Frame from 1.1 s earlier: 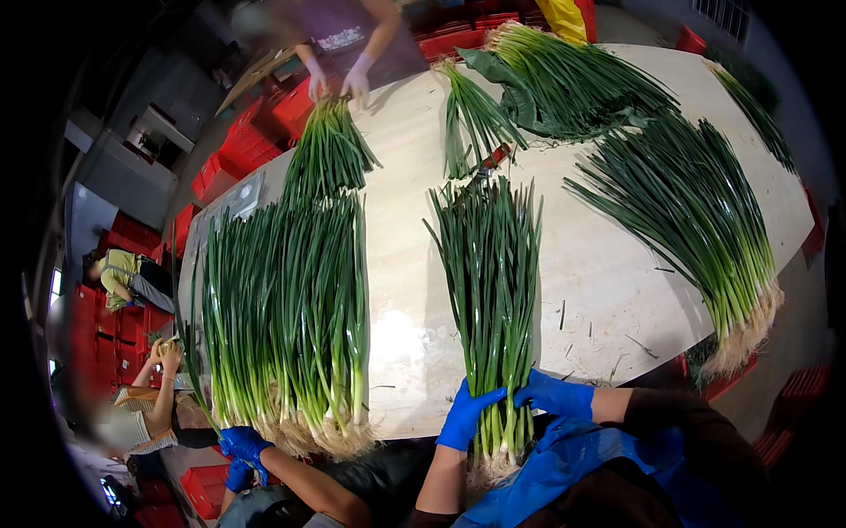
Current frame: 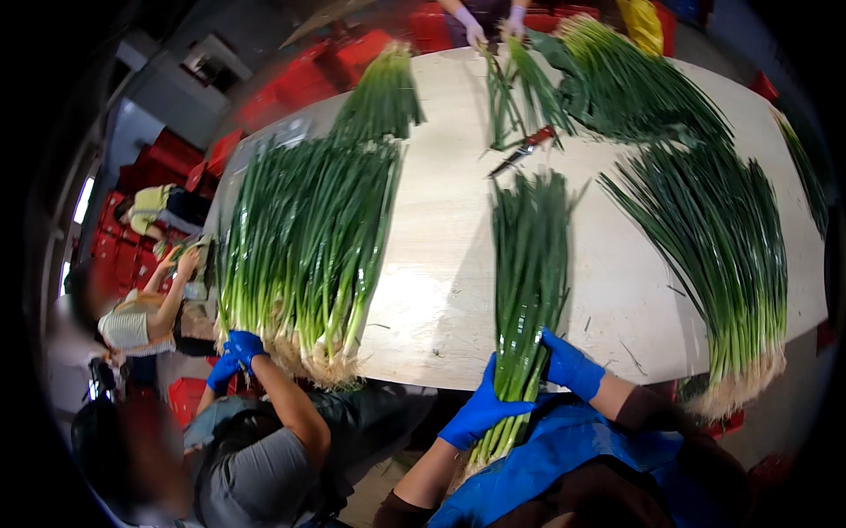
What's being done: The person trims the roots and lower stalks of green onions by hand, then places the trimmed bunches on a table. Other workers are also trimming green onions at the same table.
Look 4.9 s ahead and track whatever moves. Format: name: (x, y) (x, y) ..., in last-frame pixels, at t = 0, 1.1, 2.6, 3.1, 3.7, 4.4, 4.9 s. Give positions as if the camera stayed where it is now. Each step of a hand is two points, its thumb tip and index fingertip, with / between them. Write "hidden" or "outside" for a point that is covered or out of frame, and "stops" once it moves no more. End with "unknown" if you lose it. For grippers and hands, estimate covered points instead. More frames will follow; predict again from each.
bunch of green onions: (525, 317) (389, 249) (387, 238) (387, 242) (387, 242) hidden hidden
bunch of green onions: hidden hidden hidden hidden (709, 283) (717, 274) (690, 272)
left hand: (534, 403)/(505, 352) (410, 320)/(354, 291) (409, 324)/(355, 300) (394, 323)/(345, 297) (522, 319)/(495, 285) (683, 367)/(679, 346) (683, 329)/(683, 330)
right hand: (537, 328)/(515, 332) (427, 287)/(440, 281) (486, 148)/(488, 150) (494, 243)/(478, 230) (748, 373)/(752, 360) (719, 349)/(732, 326) (683, 363)/(697, 334)

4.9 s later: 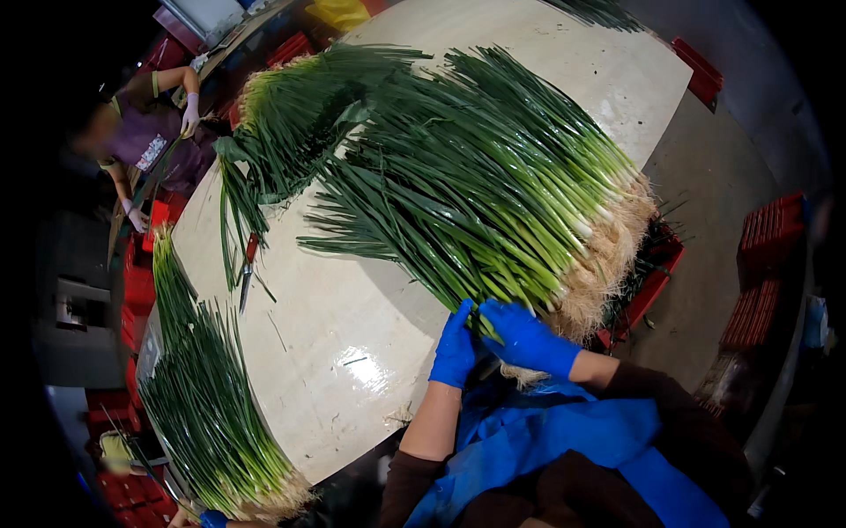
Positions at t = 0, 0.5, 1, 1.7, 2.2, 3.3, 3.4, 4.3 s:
bunch of green onions: (426, 257) (428, 255) (437, 258) (416, 278) (314, 311) (362, 293) stops
single green onion: hidden hidden hidden hidden hidden (319, 341) (311, 347) (296, 350)
left hand: (469, 305)/(480, 297) (474, 311)/(476, 297) (472, 317)/(469, 299) (454, 339)/(445, 314) (386, 405)/(365, 364) (384, 381)/(379, 359) (373, 387)/(370, 362) (347, 422)/(365, 412)
right hand: (489, 339)/(483, 303) (485, 348)/(482, 308) (489, 307)/(506, 265) (443, 322)/(441, 312) (364, 402)/(358, 338) (391, 374)/(394, 354) (383, 383)/(388, 373) (298, 337)/(313, 335)

